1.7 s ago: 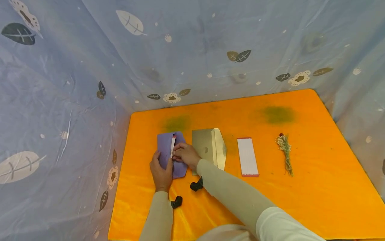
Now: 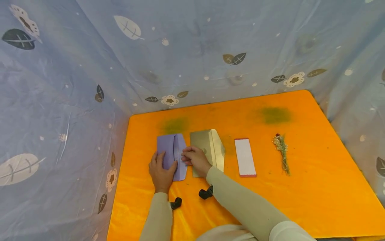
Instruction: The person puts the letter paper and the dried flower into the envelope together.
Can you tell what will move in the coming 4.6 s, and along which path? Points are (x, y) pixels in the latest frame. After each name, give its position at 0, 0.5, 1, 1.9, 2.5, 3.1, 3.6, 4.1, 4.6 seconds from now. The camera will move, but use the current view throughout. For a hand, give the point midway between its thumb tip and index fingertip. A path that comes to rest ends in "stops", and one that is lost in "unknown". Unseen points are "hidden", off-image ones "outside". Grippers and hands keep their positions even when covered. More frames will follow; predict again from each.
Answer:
left hand: (171, 158) (173, 157) (173, 157) (174, 159) (170, 157) (178, 154) (201, 153) (211, 153) (211, 154)
right hand: (184, 152) (201, 153) (209, 153) (238, 149) (254, 149) (273, 148) (290, 146) (292, 145) (288, 145)

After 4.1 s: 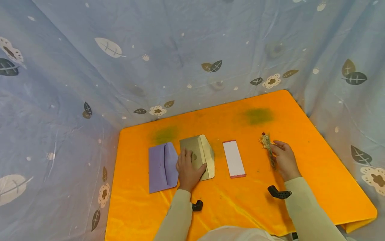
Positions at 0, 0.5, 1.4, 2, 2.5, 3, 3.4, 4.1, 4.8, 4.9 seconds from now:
dried flower sprig: (268, 148) (263, 148) (261, 150) (258, 145) (246, 143) (234, 144) (227, 144) (218, 147) (216, 146) (215, 146)
right hand: (275, 142) (271, 142) (267, 146) (265, 141) (253, 139) (241, 140) (234, 141) (225, 145) stops

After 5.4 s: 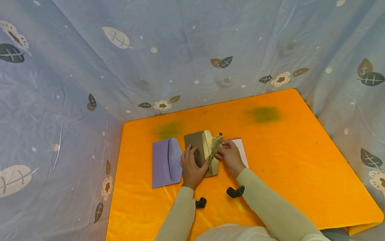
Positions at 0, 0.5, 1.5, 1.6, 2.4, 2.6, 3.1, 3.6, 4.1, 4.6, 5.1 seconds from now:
dried flower sprig: (215, 148) (209, 150) (204, 147) (204, 145) hidden hidden hidden hidden hidden hidden hidden
right hand: (221, 147) (214, 148) (208, 149) (207, 150) (201, 151) (201, 152) (202, 151) (210, 148) (223, 144) (233, 144) (243, 142)

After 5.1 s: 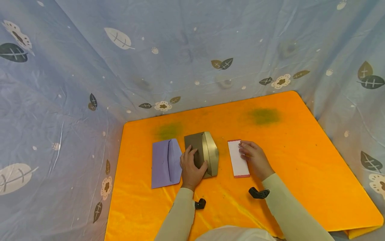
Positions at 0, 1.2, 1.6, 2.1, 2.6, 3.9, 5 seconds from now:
white letter paper with red edges: (239, 159) (234, 160) (231, 160) (230, 161) (230, 159) (216, 154) (208, 155)
right hand: (243, 144) (244, 148) (237, 150) (236, 156) (237, 155) (224, 151) (215, 152)

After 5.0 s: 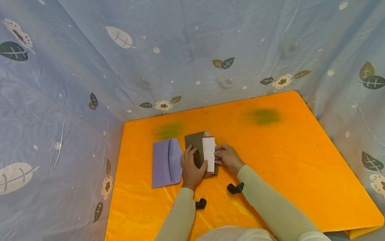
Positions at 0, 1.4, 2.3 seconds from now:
right hand: (216, 152) (205, 150) (202, 151)

